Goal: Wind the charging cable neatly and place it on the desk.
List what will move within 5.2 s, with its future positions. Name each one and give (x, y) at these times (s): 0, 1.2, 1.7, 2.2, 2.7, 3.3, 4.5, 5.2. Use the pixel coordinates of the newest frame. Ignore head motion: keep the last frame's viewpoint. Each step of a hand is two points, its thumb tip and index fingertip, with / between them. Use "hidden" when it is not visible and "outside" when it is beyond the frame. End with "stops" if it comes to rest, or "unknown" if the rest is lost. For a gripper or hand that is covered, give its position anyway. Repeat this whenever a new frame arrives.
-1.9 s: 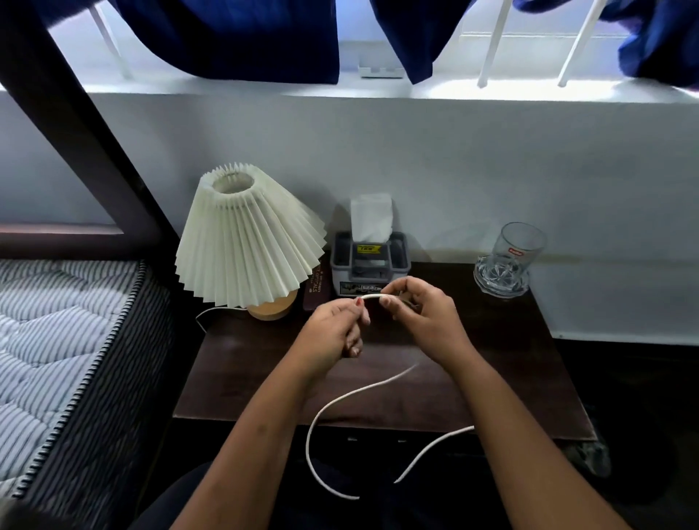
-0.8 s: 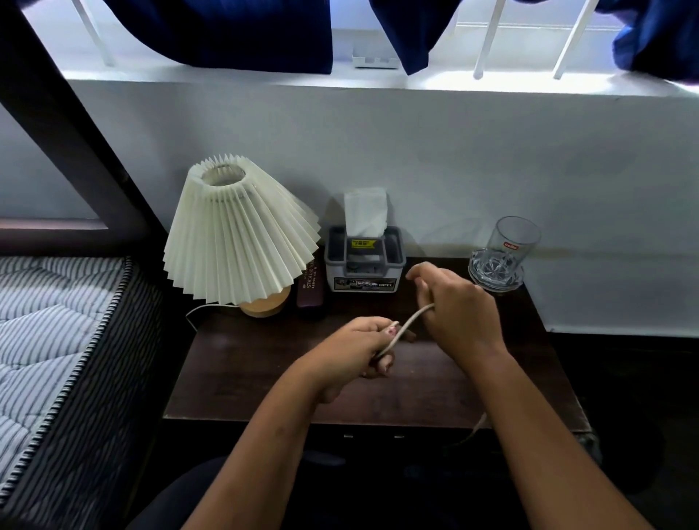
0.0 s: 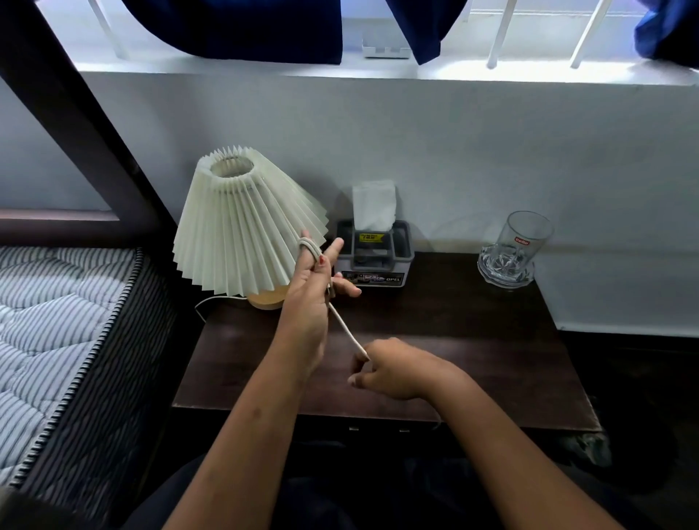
white charging cable: (324, 282) (325, 286) (374, 324) (375, 284) (320, 271) (371, 319) (362, 310) (366, 316)
left hand: (324, 257)/(313, 226) (313, 250)/(326, 234) (377, 312)/(383, 329) (368, 267)/(413, 268) (327, 263)/(335, 288) (378, 293)/(410, 331) (336, 253)/(361, 294) (362, 262)/(372, 291)
right hand: (348, 378)/(354, 376) (354, 359)/(352, 354) (405, 292)/(392, 288) (402, 304)/(396, 300) (340, 330)/(345, 332) (391, 285)/(386, 280) (366, 301)/(363, 279) (378, 284)/(375, 278)

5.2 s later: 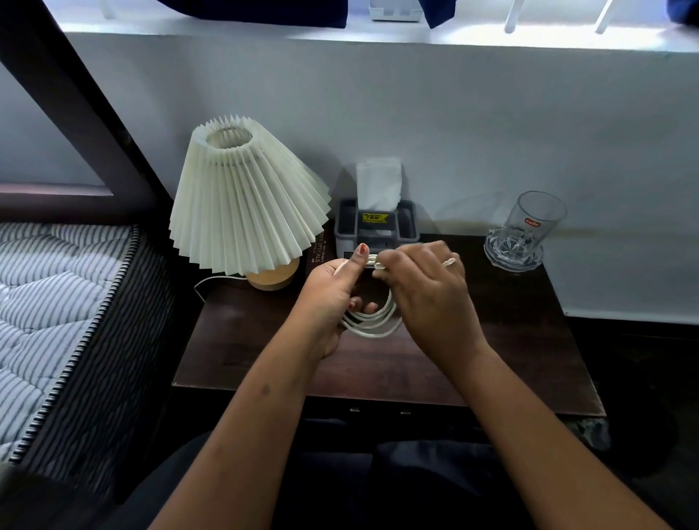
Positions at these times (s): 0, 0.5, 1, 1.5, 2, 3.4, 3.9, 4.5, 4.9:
white charging cable: (369, 297) (364, 297) (405, 296) (383, 283) (374, 281) (378, 287) (371, 288) (375, 294) (394, 296)
left hand: (367, 241)/(376, 271) (362, 243)/(375, 270) (406, 254)/(407, 281) (370, 239)/(384, 259) (345, 245)/(353, 261) (362, 245)/(373, 261) (342, 245)/(362, 264) (355, 246)/(369, 262) (387, 252)/(400, 263)
right hand: (383, 263)/(380, 258) (380, 267)/(372, 262) (480, 230)/(464, 239) (410, 249)/(437, 221) (410, 255)/(440, 204) (375, 272)/(388, 244) (369, 272)/(365, 267) (390, 261)/(385, 265) (423, 243)/(416, 246)

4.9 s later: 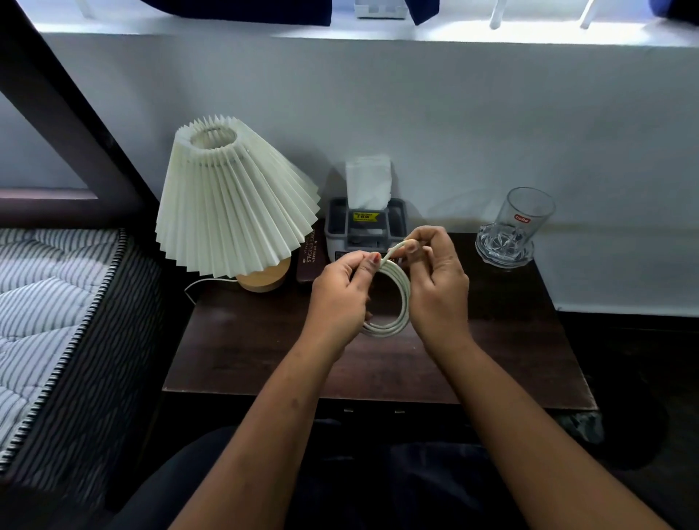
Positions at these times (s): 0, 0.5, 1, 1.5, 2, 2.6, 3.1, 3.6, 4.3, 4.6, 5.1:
white charging cable: (383, 295) (398, 296) (385, 294) (388, 293) (383, 302) (367, 291) (370, 290) (365, 287) (368, 282) (373, 283) (387, 303)
left hand: (375, 251)/(388, 261) (380, 263)/(382, 293) (360, 253)/(380, 274) (395, 268)/(388, 283) (377, 257)/(388, 284) (347, 248)/(355, 276) (346, 251)/(371, 264) (342, 251)/(364, 266) (344, 249)/(356, 259) (353, 257)/(364, 267) (372, 272)/(385, 284)
right hand: (411, 241)/(404, 244) (487, 218)/(482, 222) (404, 248)/(397, 247) (412, 245)/(406, 250) (407, 260)/(397, 265) (363, 278)/(359, 296) (371, 297)/(372, 251) (369, 273)/(362, 262) (387, 259)/(385, 256) (379, 276)/(376, 278) (397, 300)/(378, 250)

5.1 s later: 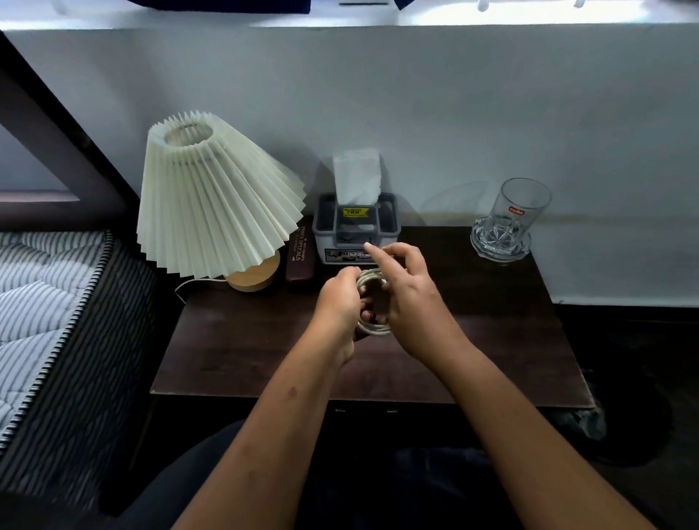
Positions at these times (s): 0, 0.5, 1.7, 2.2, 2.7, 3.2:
white charging cable: (374, 302) (369, 297) (393, 282) (430, 263) (434, 249) (437, 243)
left hand: (358, 270)/(371, 282) (354, 256)/(366, 269) (364, 262)/(381, 265) (410, 262)/(419, 257) (419, 251)/(412, 245) (424, 252)/(411, 235)
right hand: (385, 298)/(364, 246) (382, 305)/(371, 260) (403, 274)/(412, 258) (441, 258)/(448, 247) (435, 265)/(440, 243) (437, 285)/(430, 251)

